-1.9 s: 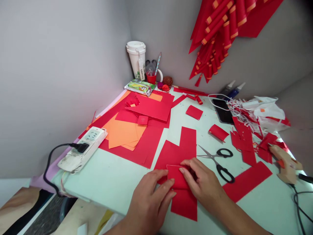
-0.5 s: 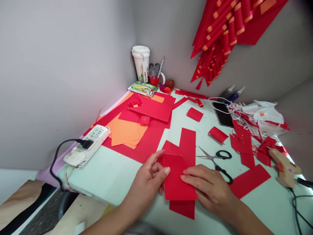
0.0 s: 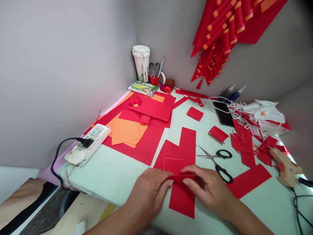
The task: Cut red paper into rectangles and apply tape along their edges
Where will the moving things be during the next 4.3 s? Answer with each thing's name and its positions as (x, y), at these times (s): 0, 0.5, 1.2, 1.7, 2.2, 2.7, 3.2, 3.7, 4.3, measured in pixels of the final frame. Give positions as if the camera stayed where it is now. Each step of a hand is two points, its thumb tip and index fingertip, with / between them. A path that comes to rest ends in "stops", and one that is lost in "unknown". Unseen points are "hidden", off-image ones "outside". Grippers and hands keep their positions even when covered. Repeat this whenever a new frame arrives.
left hand: (171, 180)/(175, 184) (167, 175)/(172, 166) (168, 179)/(175, 172) stops
right hand: (185, 179)/(181, 175) (183, 170)/(180, 160) (181, 169)/(178, 157) (182, 170)/(179, 161) stops

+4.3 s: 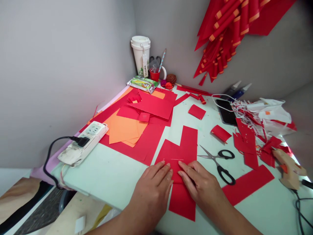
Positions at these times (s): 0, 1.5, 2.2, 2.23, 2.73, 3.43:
left hand: (169, 181)/(176, 173) (178, 202)/(175, 175) (169, 219)/(173, 183) (169, 218)/(173, 183) outside/(168, 187) (167, 230)/(168, 187)
right hand: (183, 173)/(178, 162) (183, 173)/(178, 162) (182, 173)/(177, 164) (182, 173)/(177, 164) (183, 174)/(178, 164) (184, 202)/(174, 193)

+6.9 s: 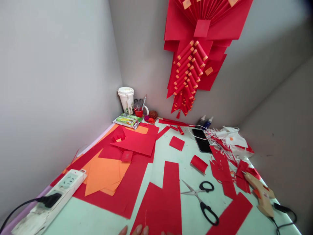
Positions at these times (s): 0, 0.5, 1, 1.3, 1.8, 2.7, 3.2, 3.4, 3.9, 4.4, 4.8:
small folded red paper piece: (157, 223) (160, 216) (164, 203) (162, 197) (173, 201) (172, 210) (173, 210) (173, 208) (173, 204) stops

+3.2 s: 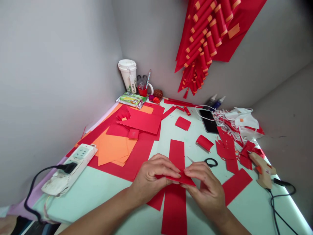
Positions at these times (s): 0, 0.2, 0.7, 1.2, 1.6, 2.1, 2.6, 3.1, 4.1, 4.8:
small folded red paper piece: (178, 179) (178, 178) (177, 175) (176, 174) (176, 175) (178, 175) (180, 169) (179, 164) (170, 183) (165, 179)
black-handled scissors: (204, 163) (204, 163) (204, 163) (204, 163) (204, 163) (204, 163) (204, 163) (204, 163) (206, 174) (212, 172)
left hand: (179, 181)/(184, 178) (179, 181)/(183, 179) (175, 167)/(175, 175) (175, 166)/(174, 176) (175, 166)/(174, 175) (181, 179)/(175, 182) (177, 173)/(173, 177) (175, 169)/(171, 171) (162, 182)/(158, 182) (160, 179)/(156, 181)
right hand: (184, 182)/(186, 177) (185, 180)/(187, 180) (182, 170)/(185, 176) (182, 169)/(186, 177) (181, 169)/(186, 177) (186, 168)/(186, 174) (185, 168)/(184, 163) (180, 172)/(180, 169) (208, 188)/(211, 177) (218, 186)/(219, 186)

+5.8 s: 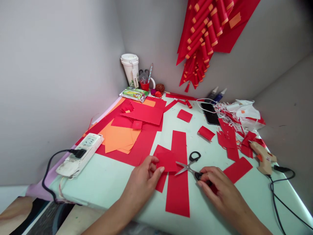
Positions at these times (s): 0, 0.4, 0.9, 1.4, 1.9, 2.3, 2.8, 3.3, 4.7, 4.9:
small folded red paper piece: (167, 161) (167, 164) (170, 170) (171, 166) (171, 166) (171, 166) (172, 167) (172, 168) (171, 167) (168, 168)
black-handled scissors: (190, 167) (193, 165) (190, 167) (188, 171) (188, 172) (189, 173) (188, 174) (188, 179) (205, 170) (206, 168)
left hand: (162, 167)/(159, 165) (166, 174)/(165, 152) (163, 174)/(170, 164) (159, 178)/(176, 171) (164, 184)/(177, 171) (172, 205)/(176, 170) (173, 210)/(176, 169) (173, 212)/(176, 170) (173, 213)/(175, 169) (168, 188)/(169, 164)
right hand: (203, 181)/(202, 184) (205, 179)/(205, 182) (204, 181)/(202, 181) (202, 183)/(194, 174) (204, 184)/(190, 174) (206, 186)/(191, 176) (205, 188)/(189, 177) (204, 193)/(187, 181) (215, 191)/(205, 174) (208, 180)/(206, 167)

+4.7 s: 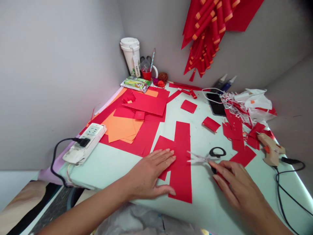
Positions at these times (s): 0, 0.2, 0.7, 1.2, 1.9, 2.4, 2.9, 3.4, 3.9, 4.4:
small folded red paper piece: (174, 157) (170, 157) (172, 157) (190, 123) (187, 111) stops
red paper rectangle: (164, 144) (164, 144) (164, 144) (164, 144) (161, 156) (161, 159) (163, 166) stops
left hand: (175, 198)/(178, 159) (171, 176)/(171, 153) (166, 171)/(167, 152) (169, 174)/(165, 147) (167, 175)/(161, 143) (156, 169)/(158, 146) (155, 174)/(152, 153) (153, 179)/(161, 169) stops
right hand: (218, 179)/(208, 163) (211, 169)/(209, 157) (175, 154)/(176, 149) (195, 118)/(197, 117) (166, 185)/(163, 164) (170, 181)/(162, 176) (170, 159)/(167, 158) (166, 159)/(167, 157) (169, 164)/(166, 159) (168, 164)/(166, 157)

